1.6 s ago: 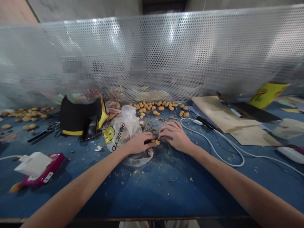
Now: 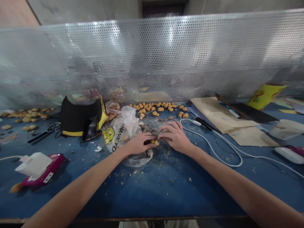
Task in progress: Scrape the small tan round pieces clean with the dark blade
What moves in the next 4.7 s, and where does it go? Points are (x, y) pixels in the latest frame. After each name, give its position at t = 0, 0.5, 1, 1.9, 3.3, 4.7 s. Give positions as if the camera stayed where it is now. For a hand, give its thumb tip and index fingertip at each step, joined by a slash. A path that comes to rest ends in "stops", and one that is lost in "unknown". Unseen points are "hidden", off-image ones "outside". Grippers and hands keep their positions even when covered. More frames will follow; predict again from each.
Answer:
flat dark blade: (164, 139) (164, 139) (167, 136) (162, 143) (164, 140) (161, 146)
right hand: (162, 137)/(159, 139) (162, 138)/(160, 140) (165, 137)/(162, 134) (161, 140)/(158, 140) (159, 140)/(158, 143) (159, 143)/(155, 143)

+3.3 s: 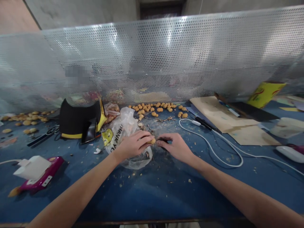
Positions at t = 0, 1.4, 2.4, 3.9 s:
flat dark blade: (163, 141) (160, 147) (161, 144) (159, 147)
left hand: (149, 144)/(155, 139) (155, 150)/(155, 146) stops

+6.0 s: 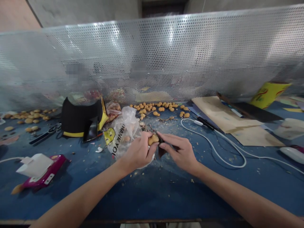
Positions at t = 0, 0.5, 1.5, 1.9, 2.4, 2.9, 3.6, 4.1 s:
small tan gourd-shaped piece: (153, 139) (154, 141) (151, 136) (152, 137) (148, 136) (148, 142) (146, 140) (145, 139)
flat dark blade: (163, 146) (164, 149) (162, 146) (162, 146) (167, 140) (166, 141) (165, 133) (162, 134)
left hand: (155, 143)/(153, 138) (157, 144)/(153, 139) (154, 138)/(151, 136) (155, 139)/(152, 137) (154, 138)/(151, 133) (159, 142)/(158, 140) (152, 134)/(149, 144) (154, 137)/(151, 142)
right hand: (162, 144)/(156, 132) (163, 142)/(157, 133) (161, 141)/(155, 131) (161, 140)/(155, 131) (161, 136)/(162, 129) (160, 142)/(162, 143) (168, 138)/(157, 137) (166, 131)/(159, 135)

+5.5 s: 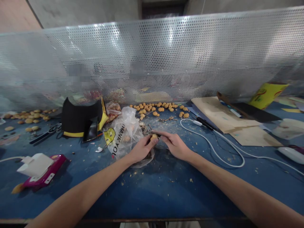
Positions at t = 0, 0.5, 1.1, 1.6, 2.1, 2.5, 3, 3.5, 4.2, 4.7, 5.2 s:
flat dark blade: (160, 136) (159, 132) (159, 132) (159, 131) (160, 134) (159, 134) (161, 132) (165, 126) (165, 126) (164, 128) (161, 129)
left hand: (158, 139)/(156, 144) (159, 140)/(155, 146) (157, 139)/(155, 145) (159, 139)/(156, 144) (157, 138)/(155, 143) (159, 141)/(156, 145) (156, 137)/(155, 143) (159, 142)/(159, 140) (158, 140)/(157, 145) (155, 137)/(154, 132) (155, 138)/(150, 130)
right hand: (161, 136)/(153, 129) (162, 137)/(153, 129) (162, 139)/(151, 130) (162, 137)/(153, 127) (163, 137)/(157, 122) (162, 136)/(160, 120) (163, 135)/(162, 119) (167, 131)/(162, 119) (168, 129)/(164, 127) (166, 131)/(161, 127) (164, 133)/(159, 125)

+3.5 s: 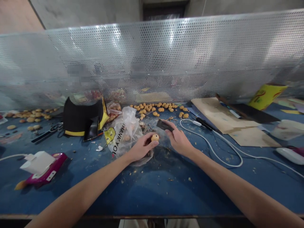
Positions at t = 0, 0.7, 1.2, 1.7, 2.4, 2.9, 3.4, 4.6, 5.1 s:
small tan gourd-shaped piece: (155, 137) (154, 136) (152, 134) (152, 133) (151, 130) (154, 134) (155, 135) (158, 139) (157, 140)
flat dark blade: (164, 125) (165, 125) (164, 127) (161, 129) (164, 129) (163, 134) (163, 135) (168, 138) (168, 138)
left hand: (159, 141)/(159, 139) (158, 139)/(156, 144) (155, 137)/(153, 131) (155, 137)/(150, 130) (150, 132)/(152, 129) (155, 137)/(153, 130) (156, 138)/(153, 133) (158, 141)/(156, 140) (158, 143)/(156, 140)
right hand: (166, 130)/(162, 119) (168, 128)/(164, 127) (166, 130)/(161, 127) (164, 133)/(159, 124) (165, 129)/(161, 126) (165, 133)/(161, 131) (161, 141)/(156, 131) (161, 144)/(158, 135) (160, 144)/(157, 136)

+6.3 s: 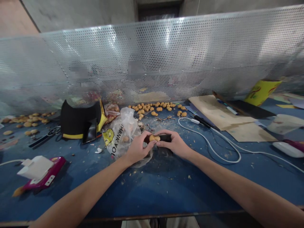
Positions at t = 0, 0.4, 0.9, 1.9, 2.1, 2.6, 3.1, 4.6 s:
small tan gourd-shaped piece: (154, 138) (154, 138) (155, 138) (152, 139) (153, 139) (152, 138) (155, 144) (156, 148)
flat dark blade: (165, 138) (164, 137) (165, 137) (164, 140) (164, 139) (161, 145) (165, 143) (165, 148)
left hand: (155, 141)/(154, 138) (155, 142)/(153, 139) (155, 142)/(153, 136) (154, 142)/(155, 140) (154, 142)/(155, 141) (153, 141)/(154, 134) (156, 150)/(158, 141) (157, 155)/(157, 145)
right hand: (156, 144)/(154, 135) (157, 143)/(154, 135) (157, 141)/(154, 134) (157, 140)/(153, 135) (156, 141)/(153, 136) (164, 130)/(156, 136) (160, 147)/(158, 148) (160, 149)/(159, 152)

